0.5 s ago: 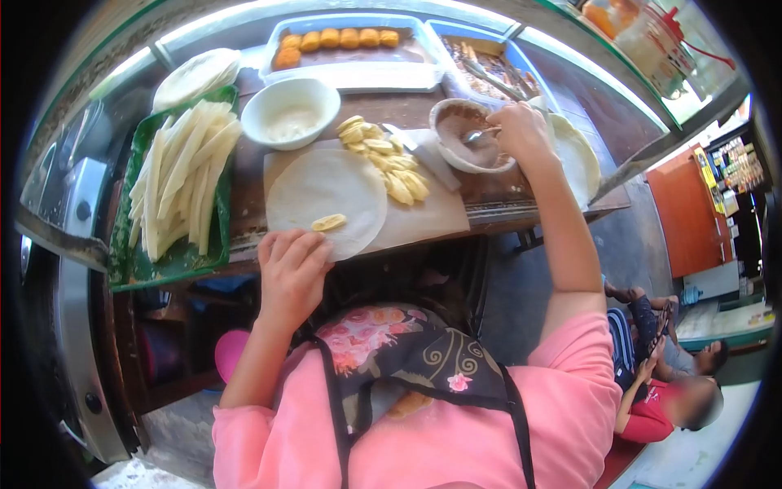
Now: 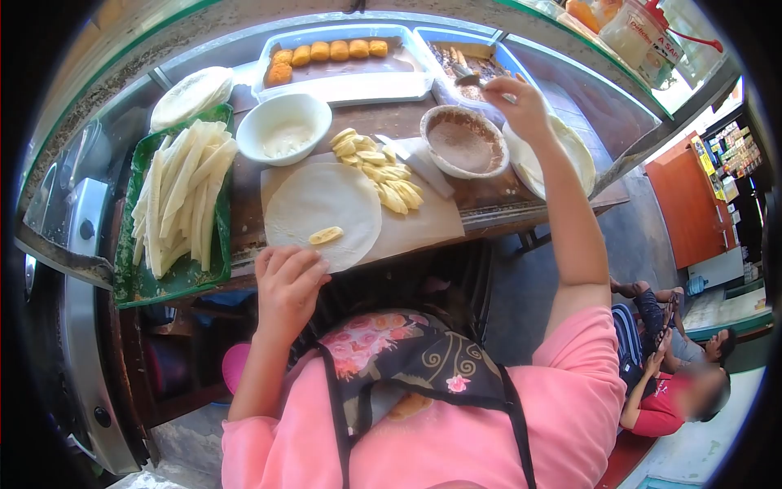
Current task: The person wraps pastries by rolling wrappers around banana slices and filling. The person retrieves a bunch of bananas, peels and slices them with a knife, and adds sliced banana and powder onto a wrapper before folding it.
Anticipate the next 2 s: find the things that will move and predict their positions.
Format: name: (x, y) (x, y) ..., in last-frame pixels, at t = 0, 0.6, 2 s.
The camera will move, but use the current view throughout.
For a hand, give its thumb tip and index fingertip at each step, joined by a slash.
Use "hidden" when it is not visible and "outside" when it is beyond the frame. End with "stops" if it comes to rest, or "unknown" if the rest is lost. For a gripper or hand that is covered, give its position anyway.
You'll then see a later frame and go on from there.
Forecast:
small metal spoon: (474, 82) (473, 147) (490, 140)
left hand: (323, 280)/(322, 265) (323, 278)/(323, 268) (323, 263)/(320, 253)
right hand: (483, 97)/(483, 92) (493, 149)/(488, 147) (505, 149)/(499, 146)

